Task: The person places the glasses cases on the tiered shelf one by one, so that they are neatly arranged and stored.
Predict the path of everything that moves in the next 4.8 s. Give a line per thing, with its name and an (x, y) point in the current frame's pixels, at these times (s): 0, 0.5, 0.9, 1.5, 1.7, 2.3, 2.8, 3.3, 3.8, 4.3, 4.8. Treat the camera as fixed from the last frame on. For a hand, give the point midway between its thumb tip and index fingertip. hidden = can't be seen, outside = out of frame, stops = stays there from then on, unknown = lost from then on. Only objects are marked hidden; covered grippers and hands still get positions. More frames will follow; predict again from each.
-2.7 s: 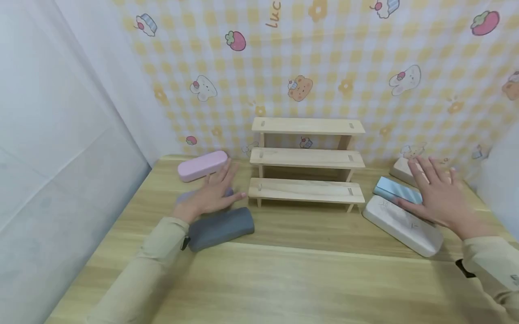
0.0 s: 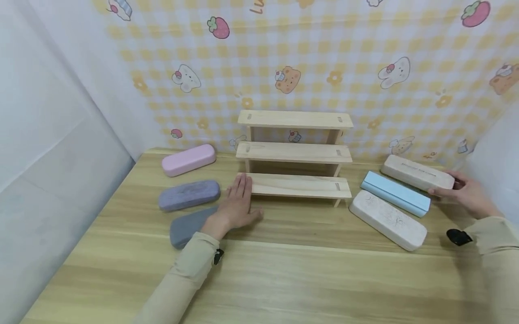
beige glasses case with lettering: (418, 175) (423, 164) (412, 151) (399, 135) (388, 126) (345, 116) (317, 108) (291, 108) (275, 106) (272, 108) (269, 109)
right hand: (436, 180) (438, 169) (430, 153) (417, 137) (408, 128) (365, 117) (336, 108) (308, 105) (290, 104) (286, 106) (282, 106)

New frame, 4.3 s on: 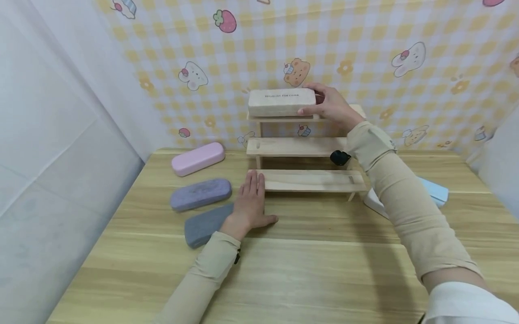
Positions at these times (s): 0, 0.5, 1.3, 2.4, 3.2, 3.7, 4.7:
light blue glasses case: (432, 192) (432, 192) (432, 192) (432, 192) (432, 192) (432, 192) (417, 175)
right hand: (296, 99) (291, 100) (293, 100) (424, 130) (445, 175) (440, 182) (428, 186)

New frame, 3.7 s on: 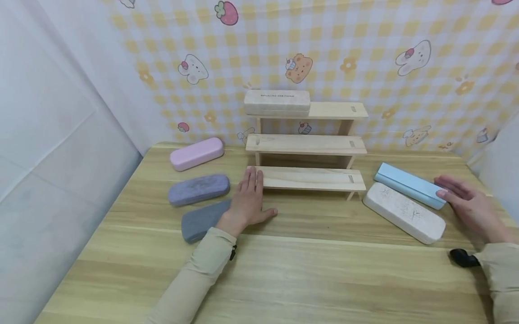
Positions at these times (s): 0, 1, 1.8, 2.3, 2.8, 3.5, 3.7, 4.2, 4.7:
light blue glasses case: (410, 185) (417, 184) (415, 182) (421, 179) (437, 159) (423, 119) (412, 111) (375, 104) (359, 105)
right hand: (441, 185) (429, 189) (430, 189) (436, 185) (453, 165) (438, 125) (427, 117) (390, 104) (373, 104)

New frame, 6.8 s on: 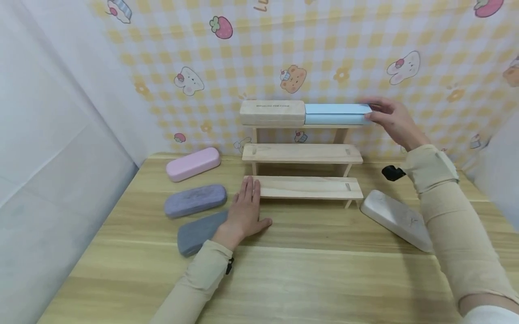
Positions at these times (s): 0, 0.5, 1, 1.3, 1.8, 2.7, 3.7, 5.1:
white patterned glasses case: (398, 221) (398, 221) (398, 221) (398, 221) (398, 221) (402, 219) (407, 216) (387, 186)
right hand: (362, 108) (415, 146) (441, 192) (440, 203) (423, 212) (411, 225) (417, 220) (397, 189)

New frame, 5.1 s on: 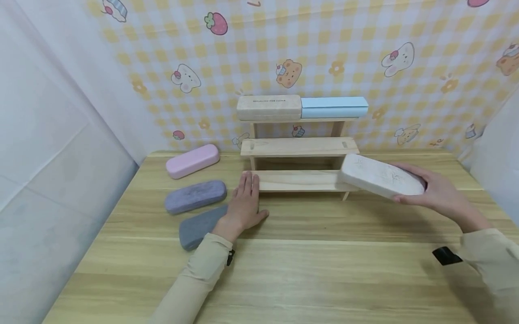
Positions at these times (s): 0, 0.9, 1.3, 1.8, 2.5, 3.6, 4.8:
white patterned glasses case: (382, 177) (324, 154) (304, 149) (289, 145) (271, 144) stops
right hand: (393, 180) (332, 153) (312, 148) (296, 144) (278, 141) (278, 140) (308, 142)

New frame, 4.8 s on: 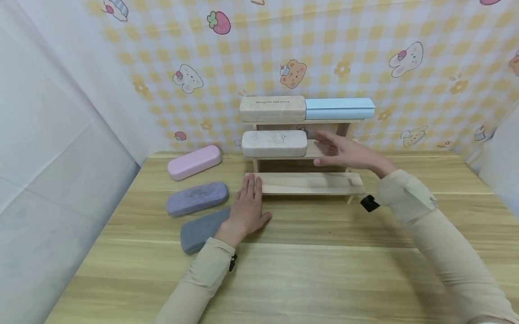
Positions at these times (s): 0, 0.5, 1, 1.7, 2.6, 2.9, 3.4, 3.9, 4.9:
left hand: (263, 196) (262, 195) (261, 196) (261, 195) (263, 195) (263, 195) (253, 188) (158, 154) (162, 160)
right hand: (313, 144) (303, 159) (247, 171) (251, 180) (355, 172) (350, 176) stops

